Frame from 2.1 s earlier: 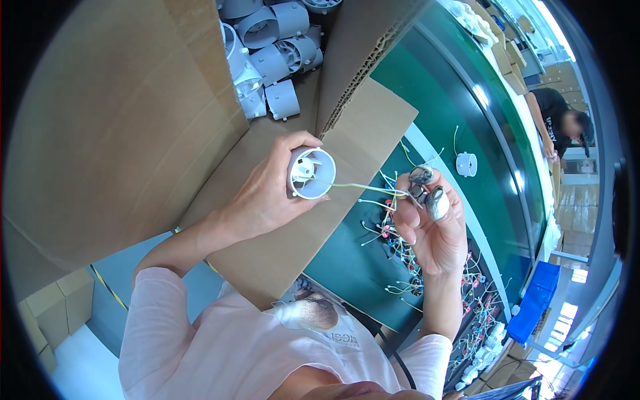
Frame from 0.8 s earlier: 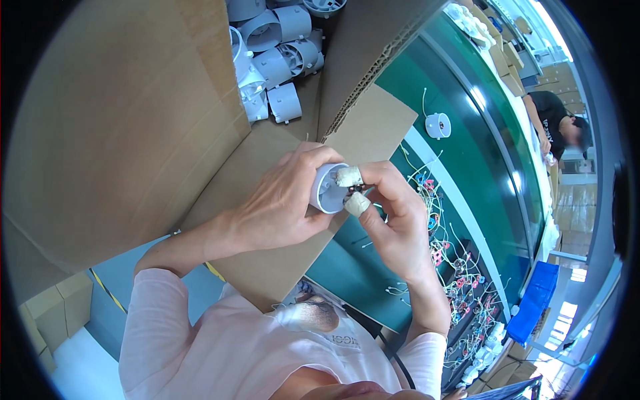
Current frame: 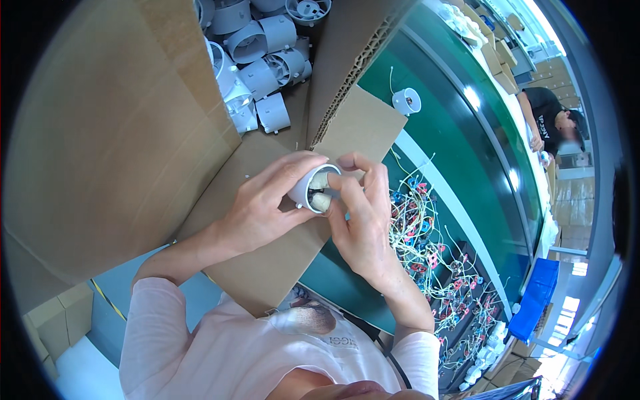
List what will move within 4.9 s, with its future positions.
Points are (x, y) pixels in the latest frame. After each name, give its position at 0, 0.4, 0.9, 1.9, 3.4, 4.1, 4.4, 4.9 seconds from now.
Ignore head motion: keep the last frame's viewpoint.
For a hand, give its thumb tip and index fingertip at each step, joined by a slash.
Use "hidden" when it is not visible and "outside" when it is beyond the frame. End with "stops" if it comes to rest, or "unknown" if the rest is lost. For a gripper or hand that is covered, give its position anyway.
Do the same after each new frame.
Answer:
white plastic fan housing: (316, 188) (316, 190) (430, 133) (402, 102) hidden hidden hidden hidden
white plastic fan housing: (273, 113) (273, 113) (280, 105) (292, 182) (316, 217) (314, 200) (324, 204) (331, 200)
small motor stator with wire: (317, 192) (316, 192) (434, 133) (405, 102) hidden hidden hidden hidden
small motor stator with wire: hidden hidden hidden (402, 185) (356, 156) (327, 201) (326, 210) (335, 203)
left hand: (317, 205)/(324, 156) (318, 206)/(324, 160) (281, 138)/(292, 110) (292, 202)/(299, 169) (304, 242)/(345, 192) (316, 216)/(335, 167) (315, 215)/(337, 169) (318, 210)/(332, 167)
right hand: (337, 198)/(332, 178) (333, 196)/(333, 180) (439, 137)/(438, 130) (410, 189)/(406, 176) (403, 160)/(375, 130) (350, 207)/(348, 181) (345, 216)/(338, 194) (343, 205)/(341, 186)

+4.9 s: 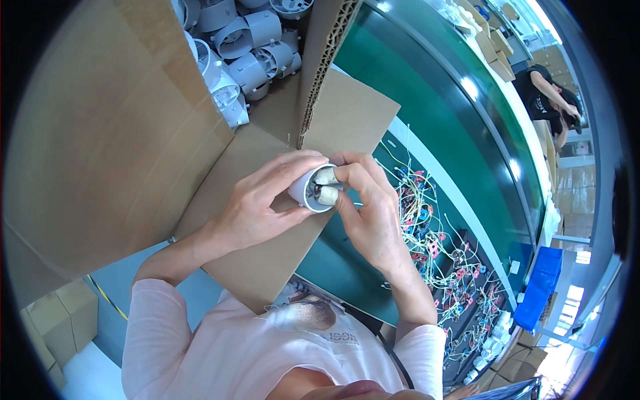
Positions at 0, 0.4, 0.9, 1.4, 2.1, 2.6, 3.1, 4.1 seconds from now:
white plastic fan housing: (315, 187) (395, 145) (419, 97) (419, 97) (419, 97) (419, 97) (419, 97) hidden
white plastic fan housing: hidden hidden hidden (281, 160) (294, 180) (301, 179) (304, 183) (305, 185)
small motor stator with wire: (316, 189) (402, 147) (422, 98) (422, 98) (422, 98) (422, 98) hidden hidden
small motor stator with wire: hidden hidden hidden hidden (439, 208) (418, 197) (430, 197) (397, 207)
left hand: (311, 202)/(323, 158) (285, 164)/(288, 122) (281, 64)/(287, 41) (280, 183)/(277, 167) (295, 200)/(303, 152) (296, 204)/(309, 154) (299, 212)/(316, 157) (306, 213)/(313, 158)
right hand: (337, 196)/(334, 177) (403, 154)/(402, 142) (396, 152)/(395, 141) (381, 188)/(372, 175) (432, 220)/(439, 203) (420, 205)/(425, 188) (431, 203)/(433, 186) (387, 207)/(399, 190)

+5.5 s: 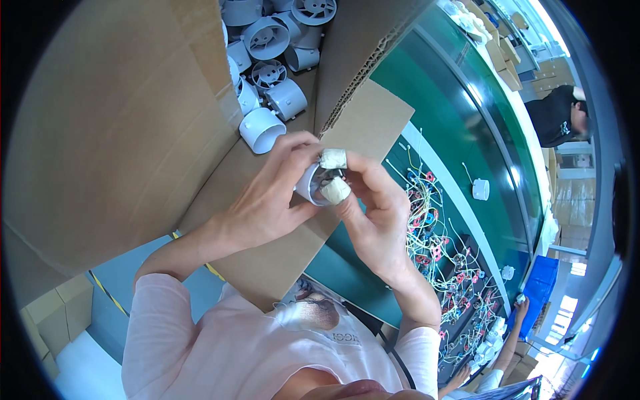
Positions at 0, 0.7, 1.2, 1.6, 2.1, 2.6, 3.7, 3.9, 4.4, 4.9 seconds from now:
white plastic fan housing: (315, 183) (327, 194) (324, 185) (324, 184) (338, 189) (465, 148) (448, 114) stops
white plastic fan housing: (262, 131) (262, 131) (262, 131) (262, 131) (262, 131) (270, 128) (329, 189) (326, 189) (324, 191) (317, 175)
small motor stator with wire: (330, 176) (375, 189) (338, 192) (328, 187) (339, 190) (469, 149) (452, 113) stops
small motor stator with wire: hidden hidden hidden hidden hidden hidden (466, 195) (446, 181) (382, 161) (338, 175)
left hand: (320, 200)/(329, 148) (328, 204)/(334, 159) (323, 206)/(333, 151) (326, 202)/(337, 153) (341, 213)/(352, 168) (263, 140)/(275, 123) (319, 214)/(348, 161) (312, 218)/(342, 165) (311, 215)/(344, 166) (320, 201)/(334, 135)
right hand: (329, 189)/(332, 160) (373, 202)/(370, 170) (350, 202)/(349, 180) (349, 196)/(346, 178) (354, 200)/(354, 182) (478, 153)/(481, 147) (470, 211)/(466, 171) (443, 195)/(447, 155) (381, 176)/(384, 136) (343, 191)/(337, 161)

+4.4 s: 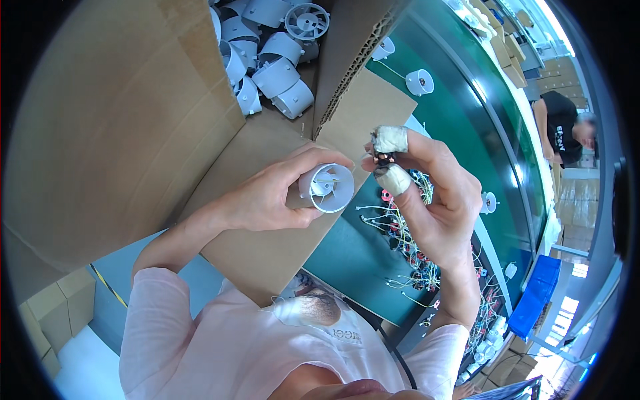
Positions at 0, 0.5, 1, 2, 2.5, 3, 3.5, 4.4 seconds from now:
white plastic fan housing: (327, 188) (318, 171) (331, 180) (335, 180) (344, 181) (465, 151) (404, 76) (404, 76)
white plastic fan housing: (293, 99) (293, 99) (293, 99) (293, 99) (293, 99) (298, 130) (303, 163) (324, 176)
small motor stator with wire: (383, 160) (337, 171) (374, 180) (342, 185) (347, 183) (470, 152) (407, 74) (407, 74)
left hand: (313, 212)/(347, 163) (323, 198)/(336, 133) (326, 204)/(348, 154) (331, 199)/(344, 150) (340, 203)/(354, 158) (295, 103)/(303, 85) (308, 195)/(313, 168) (317, 204)/(339, 148)
right hand: (383, 175)/(386, 134) (345, 189)/(339, 159) (366, 196)/(365, 169) (351, 194)/(347, 173) (350, 188)/(352, 169) (476, 152)/(484, 146) (400, 200)/(395, 192) (427, 188)/(435, 162)

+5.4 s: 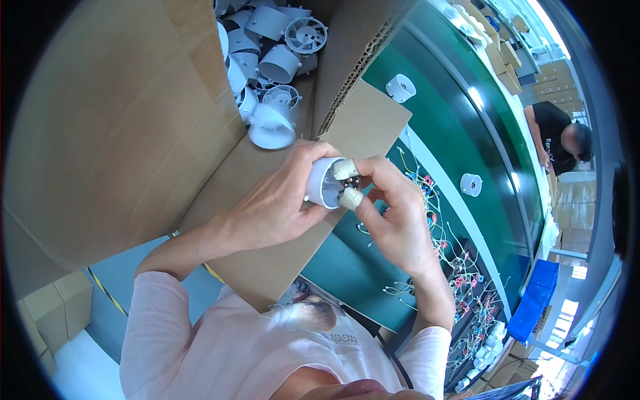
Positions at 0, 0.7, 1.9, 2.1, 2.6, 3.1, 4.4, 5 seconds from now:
white plastic fan housing: (327, 183) (333, 185) (464, 153) (460, 145) (443, 116) (443, 116) (443, 116) hidden
white plastic fan housing: (271, 126) (271, 126) (261, 137) (265, 134) (270, 139) (287, 161) (307, 185) (320, 186)
small motor stator with wire: (350, 183) (342, 190) (467, 152) (463, 146) (453, 130) (441, 114) (441, 114) hidden
small motor stator with wire: hidden hidden hidden hidden hidden (433, 192) (462, 233) (452, 220)
left hand: (328, 204)/(333, 152) (332, 204)/(348, 150) (254, 169)/(271, 137) (258, 159)/(279, 132) (263, 164)/(281, 131) (282, 184)/(294, 138) (303, 215)/(315, 157) (318, 216)/(337, 161)
right hand: (349, 200)/(345, 169) (353, 198)/(351, 177) (470, 153)/(470, 152) (474, 141)/(477, 132) (440, 116)/(443, 104) (437, 198)/(438, 189) (453, 233)/(466, 233) (446, 234)/(464, 209)

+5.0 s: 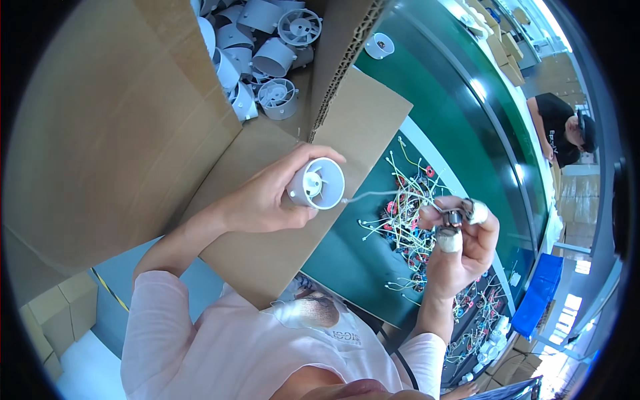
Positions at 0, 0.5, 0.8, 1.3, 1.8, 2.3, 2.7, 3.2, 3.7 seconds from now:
white plastic fan housing: (318, 184) (313, 188) (314, 193) (320, 188) (330, 190) (326, 184) (323, 181) (454, 124) (439, 111)
white plastic fan housing: (278, 98) (278, 98) (278, 98) (278, 98) (278, 98) (278, 98) (278, 98) (278, 89) (289, 164)
small motor stator with wire: (453, 218) (420, 182) (401, 173) (360, 188) (350, 195) (327, 187) (323, 182) (460, 125) (443, 111)
left hand: (317, 214)/(335, 157) (312, 233)/(332, 160) (314, 232)/(330, 168) (315, 225)/(333, 164) (327, 211)/(341, 158) (327, 206)/(337, 152) (325, 203)/(332, 153) (281, 114)/(296, 87) (277, 185)/(292, 138)
right hand: (447, 232)/(465, 206) (419, 202)/(428, 169) (402, 194)/(408, 160) (359, 200)/(356, 169) (361, 200)/(359, 176) (347, 198)/(345, 174) (339, 191)/(341, 173) (460, 128)/(462, 125) (437, 173)/(437, 167)

